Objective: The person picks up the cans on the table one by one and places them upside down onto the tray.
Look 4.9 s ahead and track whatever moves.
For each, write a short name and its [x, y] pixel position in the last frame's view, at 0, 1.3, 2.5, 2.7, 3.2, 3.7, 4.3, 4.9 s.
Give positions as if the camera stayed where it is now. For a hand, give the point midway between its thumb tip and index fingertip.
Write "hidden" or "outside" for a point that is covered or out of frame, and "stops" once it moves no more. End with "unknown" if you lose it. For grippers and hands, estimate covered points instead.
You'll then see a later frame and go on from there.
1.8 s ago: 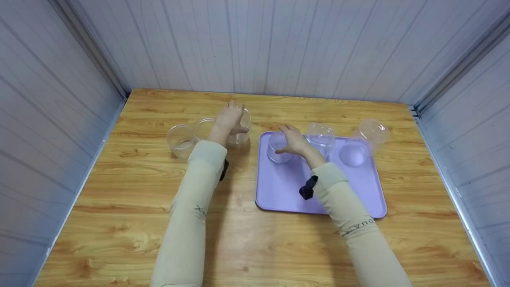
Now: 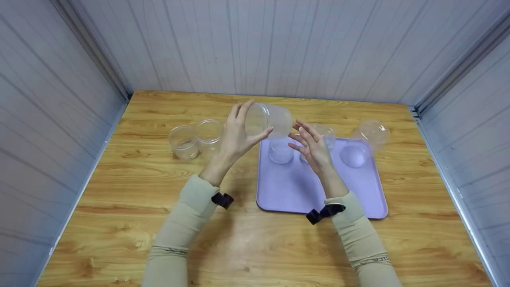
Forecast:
large frosted plastic container: hidden [283, 146] [294, 156] [300, 158] [305, 166] [312, 173] [328, 181] [345, 184]

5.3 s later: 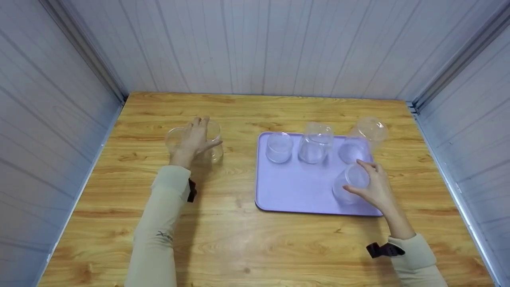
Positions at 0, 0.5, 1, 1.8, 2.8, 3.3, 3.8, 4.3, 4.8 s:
large frosted plastic container: [352, 183] [358, 184] [362, 184] [364, 184] stops
tall clear plastic jar: [209, 140] [210, 139] [212, 139] [218, 139] [228, 145] [238, 152] [253, 157] [262, 162] [270, 167]
left hand: [213, 127] [211, 125] [211, 124] [211, 127] [215, 138] [222, 143] [231, 149] [238, 155] [245, 158]
right hand: [348, 172] [355, 172] [360, 173] [362, 173] [347, 159] [330, 159] [318, 159] [310, 156] [303, 156]

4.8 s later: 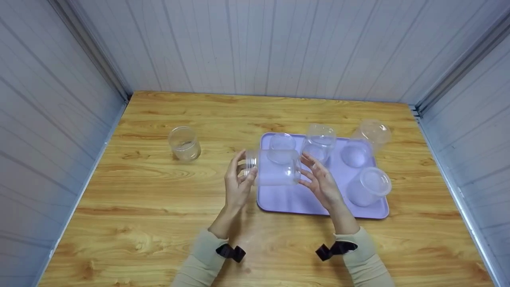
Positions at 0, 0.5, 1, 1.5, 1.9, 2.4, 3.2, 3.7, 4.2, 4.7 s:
tall clear plastic jar: [273, 167] [279, 171] [280, 173] [282, 173] [288, 174] [297, 175] [311, 179] [319, 183] [324, 183] [327, 182]
left hand: [248, 158] [254, 162] [256, 162] [253, 161] [248, 160] [237, 156] [218, 147] [203, 142] [193, 136] [189, 131]
right hand: [305, 157] [300, 161] [295, 164] [300, 165] [306, 166] [311, 165] [314, 169] [318, 173] [322, 174] [322, 172]

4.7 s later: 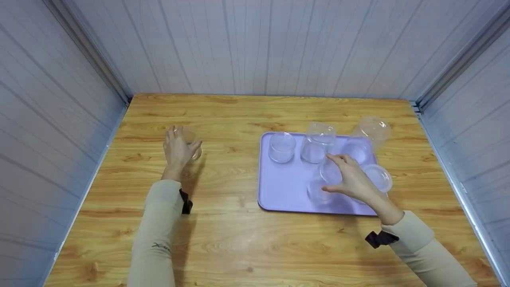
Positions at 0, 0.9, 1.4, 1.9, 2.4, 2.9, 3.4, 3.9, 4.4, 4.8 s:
short clear plastic jar: [186, 144] [186, 144] [186, 143] [186, 145] [189, 145] [196, 145] [208, 144] [219, 142] [229, 146] [236, 148]
left hand: [188, 132] [188, 131] [186, 132] [185, 133] [189, 133] [195, 132] [204, 133] [213, 133] [219, 136] [225, 138]
right hand: [322, 170] [318, 168] [317, 168] [316, 169] [317, 163] [313, 154] [308, 149] [305, 145] [296, 143] [287, 147]

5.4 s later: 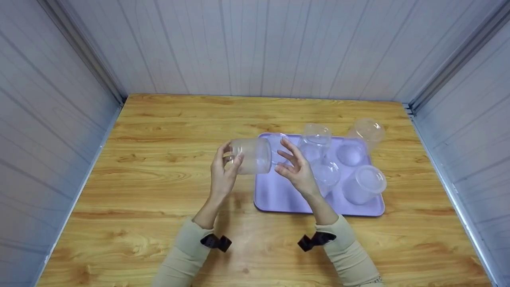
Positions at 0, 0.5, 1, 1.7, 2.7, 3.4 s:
short clear plastic jar: [250, 156] [258, 161] [265, 164] [269, 164] [273, 174] [277, 182]
left hand: [235, 147] [240, 152] [247, 154] [246, 153] [224, 141] [222, 132]
right hand: [277, 152] [274, 157] [273, 157] [275, 156] [268, 169] [269, 174]

